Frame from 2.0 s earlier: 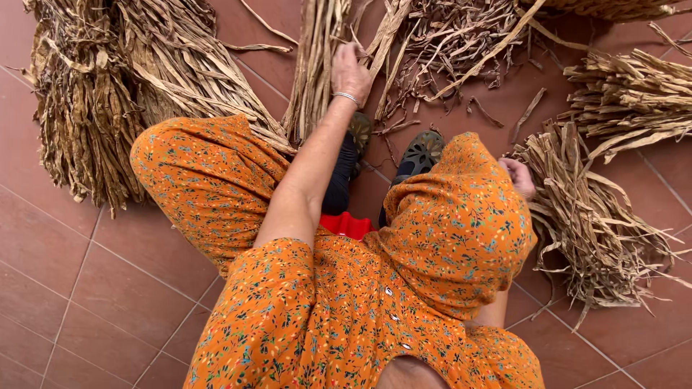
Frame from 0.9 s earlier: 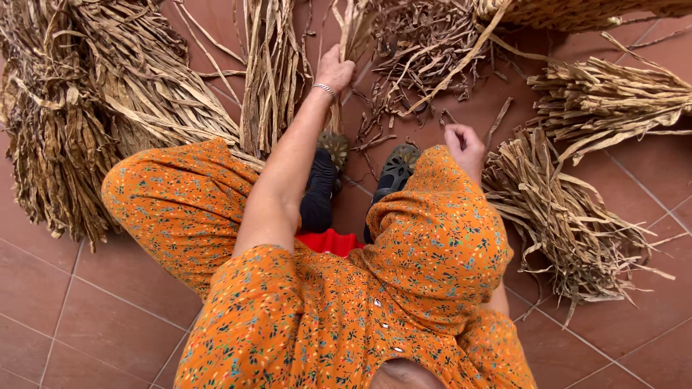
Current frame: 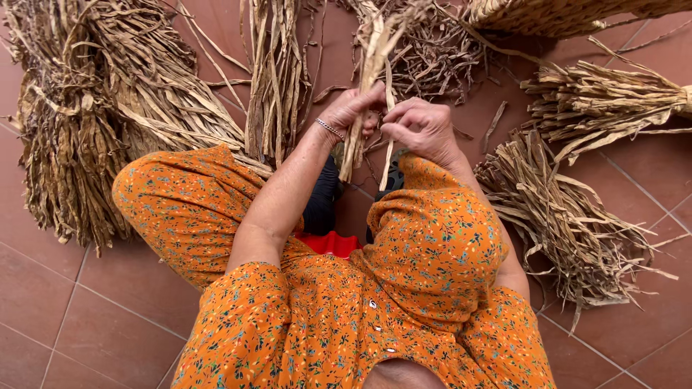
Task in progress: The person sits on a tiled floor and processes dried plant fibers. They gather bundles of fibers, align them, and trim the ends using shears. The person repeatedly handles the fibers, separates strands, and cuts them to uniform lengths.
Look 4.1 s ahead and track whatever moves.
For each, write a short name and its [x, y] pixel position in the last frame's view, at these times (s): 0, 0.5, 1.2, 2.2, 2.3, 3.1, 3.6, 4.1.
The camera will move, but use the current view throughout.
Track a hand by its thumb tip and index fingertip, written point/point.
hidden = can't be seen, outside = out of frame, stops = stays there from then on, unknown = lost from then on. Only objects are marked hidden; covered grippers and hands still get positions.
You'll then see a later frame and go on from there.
small bunch of dried fibers: [371, 70] [398, 54] [419, 63] [432, 52] [438, 52] [403, 50] [457, 37] [473, 25]
few pale dried fiber strips: hidden hidden hidden [307, 54] [307, 54] [358, 58] [341, 61] [357, 51]
left hand: [381, 88]/[386, 103] [417, 77]/[410, 73] [302, 102]/[289, 94] [316, 90]/[309, 83] [318, 79]/[313, 77] [377, 72]/[376, 68] [360, 73]/[365, 78] [373, 84]/[367, 81]
right hand: [389, 127]/[394, 129] [389, 128]/[407, 93] [404, 112]/[403, 100] [409, 98]/[411, 102] [413, 93]/[416, 96] [391, 98]/[392, 91] [429, 71]/[428, 62] [432, 66]/[437, 60]

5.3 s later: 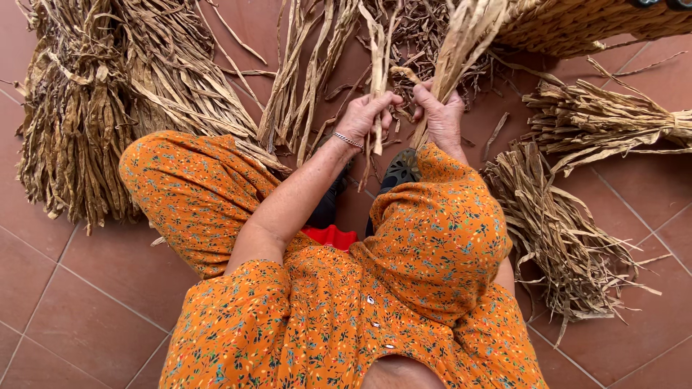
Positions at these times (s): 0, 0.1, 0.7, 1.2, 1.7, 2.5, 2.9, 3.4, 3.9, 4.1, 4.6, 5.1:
small bunch of dried fibers: [454, 56] [440, 58] [427, 60] [419, 56] [422, 61] [435, 59] [440, 56] [435, 62] [400, 51] [390, 58] [372, 73] [476, 140]
few pale dried fiber strips: [378, 76] [379, 72] [388, 50] [381, 34] [372, 44] [405, 57] [410, 65] [416, 69] hidden hidden hidden hidden
left hand: [387, 92]/[393, 101] [392, 87]/[399, 91] [407, 55]/[413, 56] [398, 25]/[396, 24] [390, 50]/[395, 59] [412, 66]/[419, 76] [412, 116]/[417, 75] [413, 138]/[419, 98] [428, 70]/[422, 70] [411, 51]/[409, 55] [355, 5]/outside outside
right hand: [418, 89]/[421, 88] [411, 96]/[414, 94] [407, 97]/[408, 96] [395, 118]/[404, 104] [397, 120]/[408, 99] [418, 85]/[417, 84] [426, 81]/[419, 79] [418, 86]/[419, 87] [407, 124]/[412, 119] [405, 146]/[415, 142] [458, 183]/[458, 176] [502, 197]/[500, 191]

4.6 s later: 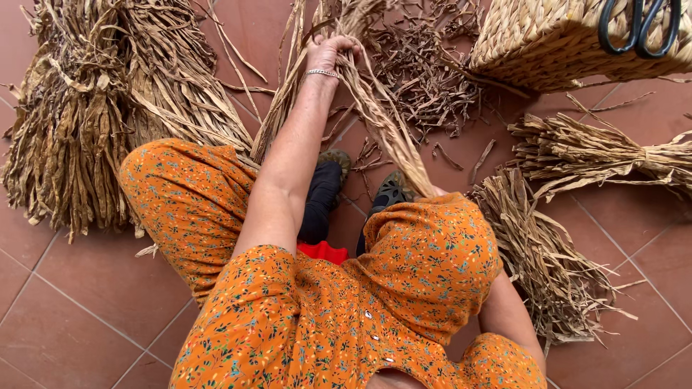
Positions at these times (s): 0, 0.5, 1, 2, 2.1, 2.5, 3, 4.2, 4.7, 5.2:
small bunch of dried fibers: [368, 97] [463, 164] [421, 143] [345, 124] [346, 122] [356, 98] [374, 38] [474, 54] [488, 55] [424, 89]
curved dried fiber strand: [495, 82] [495, 82] [495, 82] [495, 82] [495, 82] [495, 119] [453, 92] hidden hidden hidden
left hand: [356, 35]/[333, 26] outside [325, 134]/[322, 130] [367, 131]/[370, 135] [369, 128]/[371, 131] [382, 108]/[384, 107] outside/[410, 4] [404, 127]/[408, 108] [402, 153]/[403, 122] [407, 130]/[417, 80]
right hand: [446, 205]/[446, 198] [487, 220]/[485, 214] [460, 182]/[457, 171] [468, 133]/[464, 118] [468, 133]/[465, 118] [468, 129]/[466, 121] [446, 57]/[450, 41] [419, 86]/[432, 49] [468, 49]/[458, 65] [430, 66]/[413, 68]

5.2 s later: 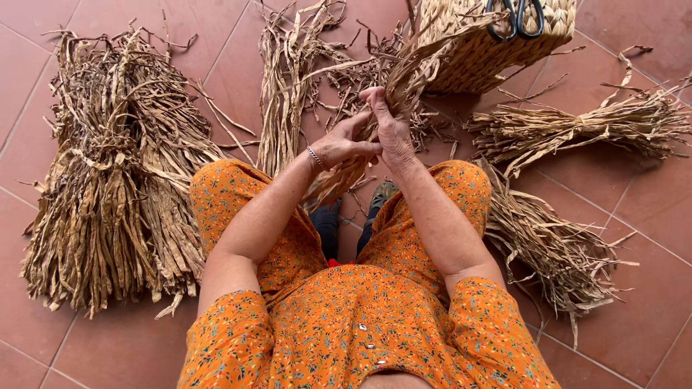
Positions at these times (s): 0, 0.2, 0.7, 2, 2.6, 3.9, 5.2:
small bunch of dried fibers: [381, 113] [366, 109] [310, 89] [285, 120] [289, 123] [286, 128] [287, 102]
large black-handled shears: [515, 12] [515, 12] outside [380, 93] [414, 90] [408, 110] [414, 107]
left hand: [376, 150]/[375, 111] [368, 130]/[372, 121] [321, 95]/[327, 103] [318, 98]/[322, 93] [335, 102]/[339, 94] [324, 107]/[322, 102] [299, 99]/[301, 80]
right hand: [379, 93]/[367, 99] [360, 95]/[359, 99] [523, 4]/outside [383, 133]/[404, 86] [414, 113]/[424, 94] [415, 120]/[402, 113] [431, 118]/[405, 114]

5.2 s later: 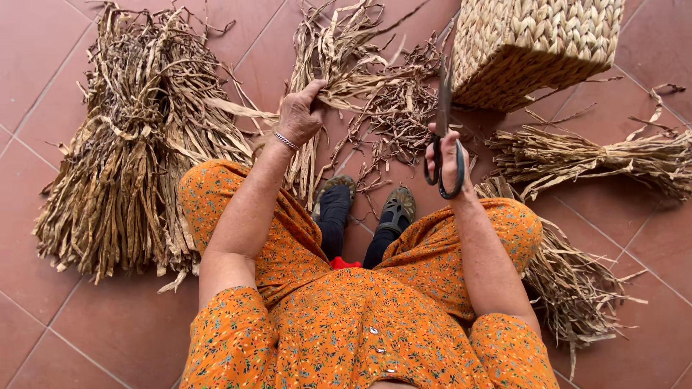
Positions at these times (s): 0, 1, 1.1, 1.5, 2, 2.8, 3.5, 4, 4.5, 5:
small bunch of dried fibers: [314, 99] [304, 93] [299, 92] [299, 92] [302, 97] [297, 92] [313, 97] [317, 101] stops
large black-handled shears: [443, 121] [466, 128] [459, 134] [403, 141] [440, 115] [412, 149] [377, 138] [390, 133] [391, 131] [411, 121]
left hand: [326, 98]/[331, 80] [315, 91]/[322, 86] [309, 87]/[318, 84] [308, 89]/[318, 86] [312, 95]/[322, 95] [302, 74]/[316, 82] [322, 83]/[330, 96] [328, 87]/[333, 101] stops
right hand: [456, 133]/[430, 126] [480, 138]/[448, 126] [470, 148]/[437, 136] [430, 153]/[386, 138] [458, 118]/[417, 121] [421, 163]/[395, 147] [406, 138]/[359, 148] [399, 130]/[374, 148] [416, 132]/[372, 138] [428, 121]/[391, 131]

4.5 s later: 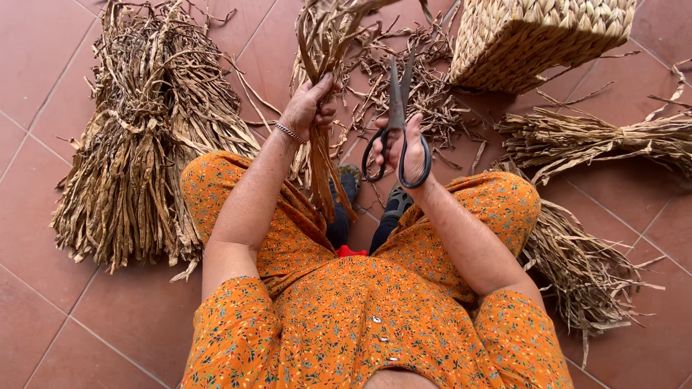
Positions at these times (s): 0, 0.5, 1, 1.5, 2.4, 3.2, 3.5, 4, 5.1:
small bunch of dried fibers: [319, 92] [320, 92] [319, 86] [318, 81] [310, 106] [314, 105] [324, 88] [318, 77] [530, 219]
large black-handled shears: [397, 117] [417, 106] [403, 119] [397, 124] [392, 119] [395, 117] [431, 99] [398, 131] [416, 171]
left hand: [327, 73]/[334, 89] [332, 75]/[339, 90] [321, 62]/[335, 82] [327, 62]/[332, 72] [346, 81]/[339, 69] [347, 89]/[341, 79] [358, 81]/[345, 72] [326, 64]/[331, 65] [443, 116]/[450, 84]
right hand: [422, 117]/[378, 125] [435, 106]/[396, 117] [416, 124]/[388, 127] [393, 139]/[391, 124] [393, 132]/[387, 121] [401, 128]/[388, 133] [419, 98]/[427, 105] [390, 151]/[402, 137] [579, 228]/[574, 221]

